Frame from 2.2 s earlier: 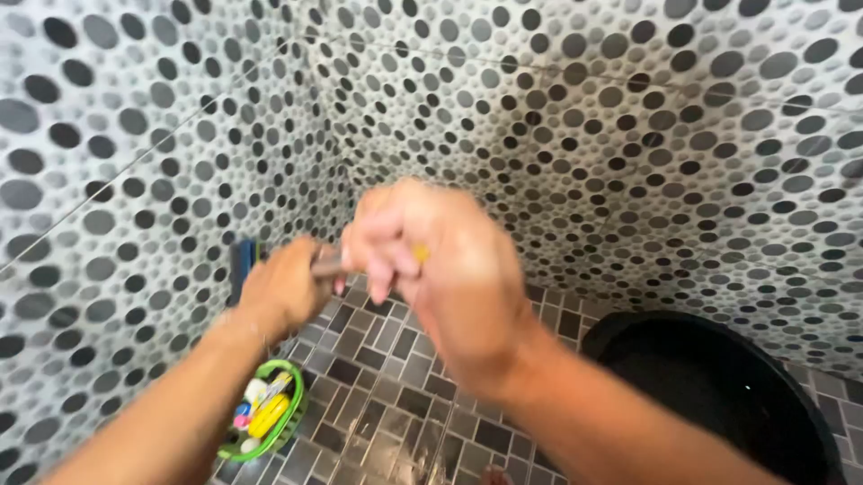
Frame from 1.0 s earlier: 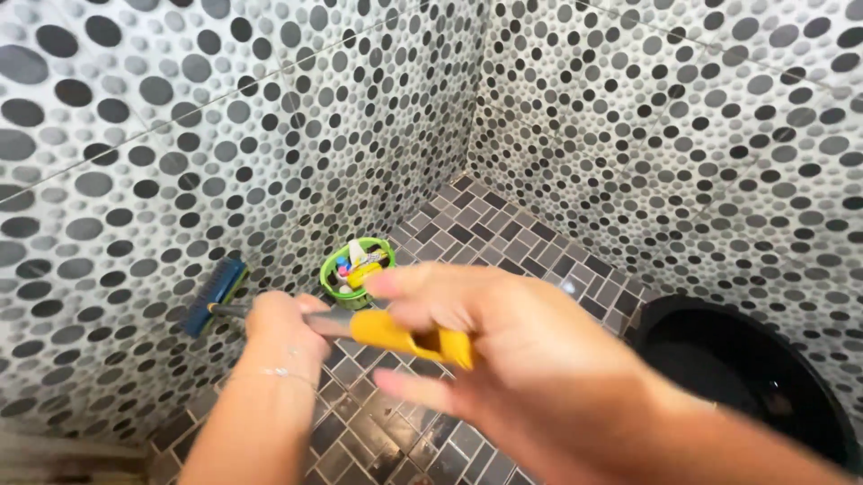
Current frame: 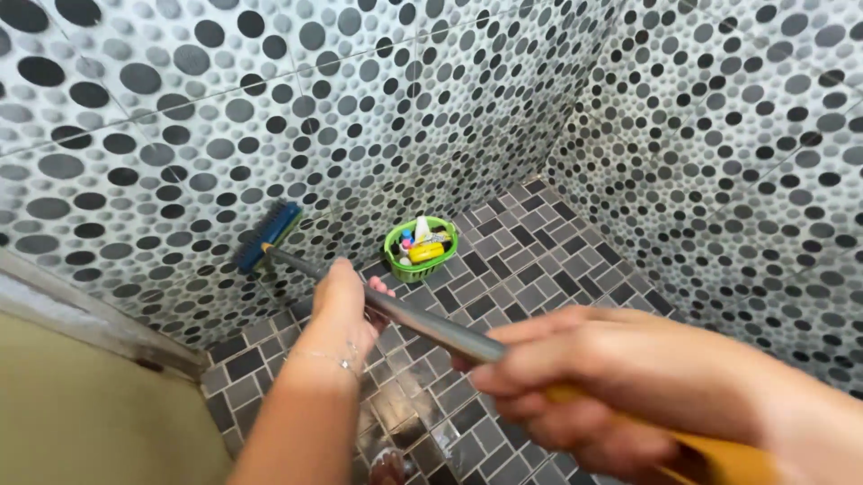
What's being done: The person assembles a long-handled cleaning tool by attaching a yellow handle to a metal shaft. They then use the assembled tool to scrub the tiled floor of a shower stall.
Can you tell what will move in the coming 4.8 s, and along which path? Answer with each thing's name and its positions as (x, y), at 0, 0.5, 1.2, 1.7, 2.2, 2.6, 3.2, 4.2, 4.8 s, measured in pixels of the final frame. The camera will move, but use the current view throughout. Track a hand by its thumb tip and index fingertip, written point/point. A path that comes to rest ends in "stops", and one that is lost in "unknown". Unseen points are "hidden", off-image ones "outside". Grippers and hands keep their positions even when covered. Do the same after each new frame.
long-handled scrub brush with yellow grip and blue head: (398, 309) (362, 289) (354, 286) (371, 347) (416, 424) (327, 482) (346, 369) (460, 330) (432, 307)
pale yellow-green door: (94, 411) (94, 411) (94, 411) (94, 411) (94, 411) outside outside outside outside
left hand: (344, 265)/(360, 276) (337, 269)/(363, 281) (332, 311)/(343, 317) (229, 428)/(233, 436) outside outside outside (224, 361)/(249, 367) (403, 234)/(423, 254)
right hand: (495, 379)/(525, 387) (439, 325)/(450, 339) (394, 305)/(395, 311) (421, 345)/(433, 353) (439, 425)/(440, 420) (356, 476)/(374, 462) (378, 343)/(393, 341) (513, 331)/(516, 332) (454, 328)/(459, 336)

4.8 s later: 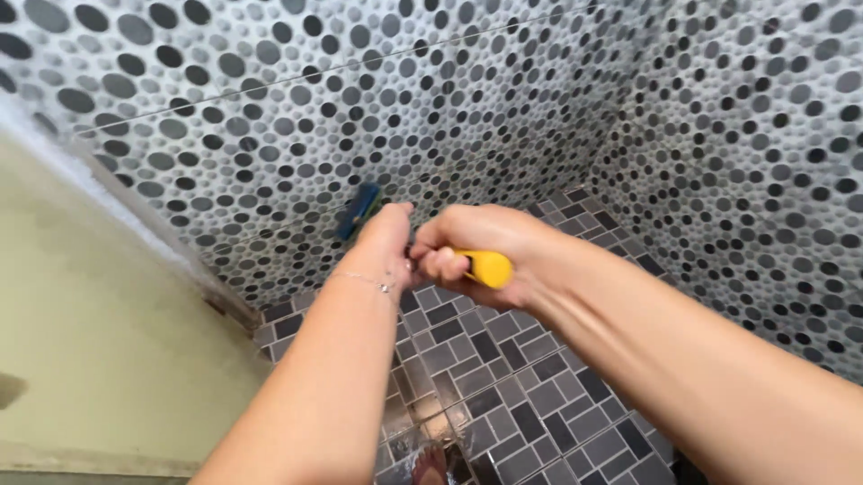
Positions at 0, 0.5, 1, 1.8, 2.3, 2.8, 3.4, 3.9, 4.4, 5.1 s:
long-handled scrub brush with yellow grip and blue head: (411, 252) (387, 235) (427, 225) (444, 198) (549, 161) (625, 125) (630, 119) (662, 104) (665, 95) (622, 45)
left hand: (402, 201)/(419, 223) (360, 207)/(369, 210) (402, 210)/(411, 216) (442, 232)/(437, 188) (556, 156)/(548, 157) (618, 125)/(615, 122) (615, 142)/(629, 120) (646, 132)/(653, 124) (628, 121)/(637, 114) (581, 97)/(584, 104)
right hand: (412, 245)/(413, 251) (408, 249)/(412, 254) (453, 233)/(456, 232) (468, 203)/(469, 204) (595, 152)/(600, 155) (672, 106)/(672, 106) (662, 117)/(669, 119) (698, 94)/(701, 101) (784, 20)/(728, 66) outside

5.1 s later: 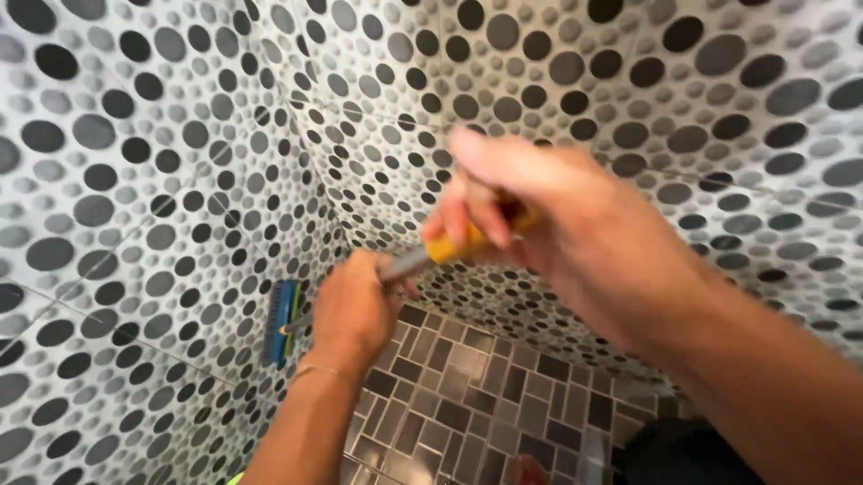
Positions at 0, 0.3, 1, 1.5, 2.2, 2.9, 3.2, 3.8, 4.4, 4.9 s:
long-handled scrub brush with yellow grip and blue head: (401, 264) (384, 317) (398, 276) (387, 320) (405, 288) (348, 342) (393, 288) (414, 242) (386, 293) (365, 318)
left hand: (389, 286)/(397, 291) (377, 337)/(372, 329) (390, 288)/(397, 287) (376, 342)/(382, 345) (393, 312)/(393, 310) (348, 362)/(358, 368) (377, 312)/(387, 313) (405, 254)/(399, 243) (385, 306)/(373, 288) (353, 332)/(351, 323)
right hand: (455, 171)/(489, 243) (428, 255)/(450, 297) (464, 223)/(497, 251) (441, 248)/(475, 264) (493, 236)/(521, 276) (406, 264)/(426, 291) (479, 220)/(507, 254) (492, 186)/(505, 217) (466, 245)/(492, 297) (438, 257)/(463, 287)

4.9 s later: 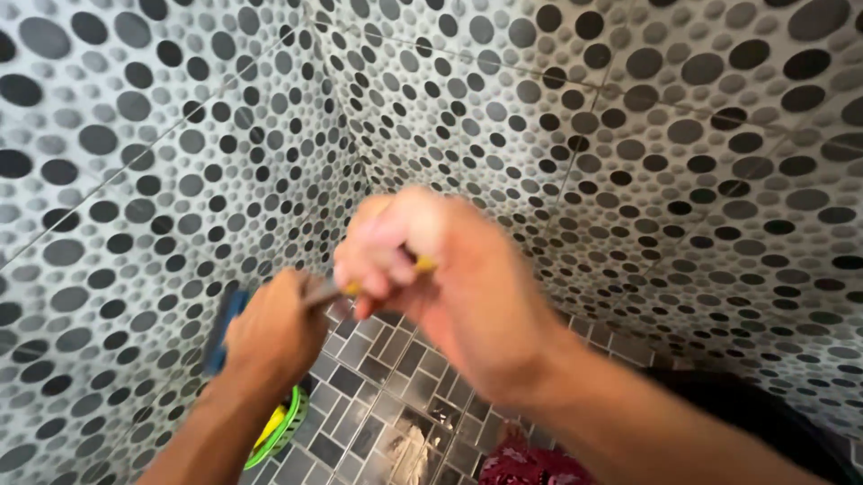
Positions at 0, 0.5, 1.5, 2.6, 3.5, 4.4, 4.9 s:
long-handled scrub brush with yellow grip and blue head: (320, 292) (209, 378) outside outside outside outside outside
left hand: (319, 305)/(318, 295) (254, 374)/(224, 370) outside/(240, 474) (7, 414)/outside outside outside outside
right hand: (383, 225)/(412, 261) (154, 362)/(181, 381) outside unknown

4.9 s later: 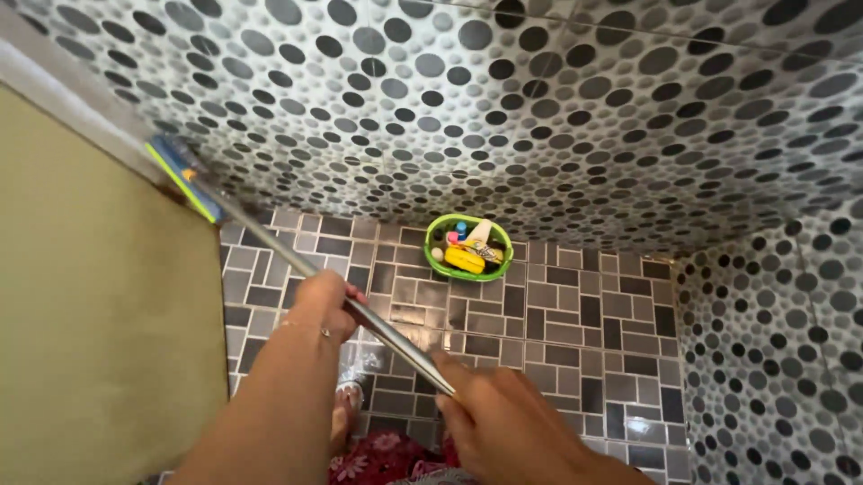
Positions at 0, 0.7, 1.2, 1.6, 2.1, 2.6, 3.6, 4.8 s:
long-handled scrub brush with yellow grip and blue head: (353, 307) (326, 262) (317, 260) (305, 249) (352, 285) (337, 322) (282, 145) (282, 250)
left hand: (340, 286)/(344, 281) (363, 283)/(370, 281) (368, 276)/(372, 282) (355, 278)/(365, 277) (333, 258)/(345, 266) (366, 347)/(359, 324) (320, 165)/(312, 187) (356, 285)/(376, 239)
right hand: (443, 407)/(434, 362) (488, 392)/(470, 349) (485, 386)/(488, 384) (470, 373)/(474, 386) (445, 357)/(445, 373) (335, 339)/(333, 350) outside/(238, 65) (419, 363)/(419, 348)

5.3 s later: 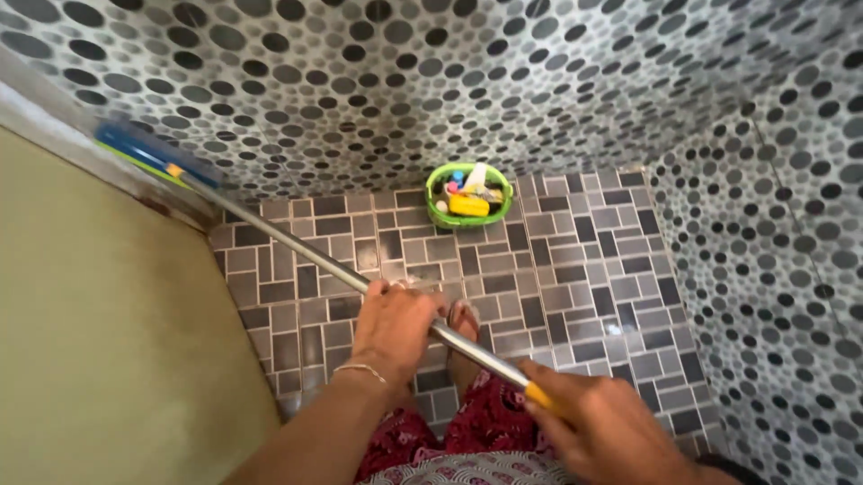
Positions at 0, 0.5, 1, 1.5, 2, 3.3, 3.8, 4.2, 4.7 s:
long-handled scrub brush with yellow grip and blue head: (351, 278) (335, 276) (331, 283) (308, 265) (315, 276) (265, 254) (236, 272) (237, 291) (246, 281)
left hand: (423, 319)/(438, 322) (390, 314)/(403, 316) (382, 319)/(389, 308) (361, 316)/(365, 297) (362, 314)/(367, 292) (344, 283)/(360, 273) (337, 308)/(350, 287) (336, 326)/(343, 314) (320, 305)/(338, 286)
right hand: (522, 409)/(508, 358) (485, 382)/(477, 349) (468, 373)/(463, 353) (434, 349)/(431, 341) (430, 351)/(437, 349) (408, 352)/(405, 336) (413, 403)/(394, 360) (406, 430)/(395, 374) (391, 398)/(389, 369)

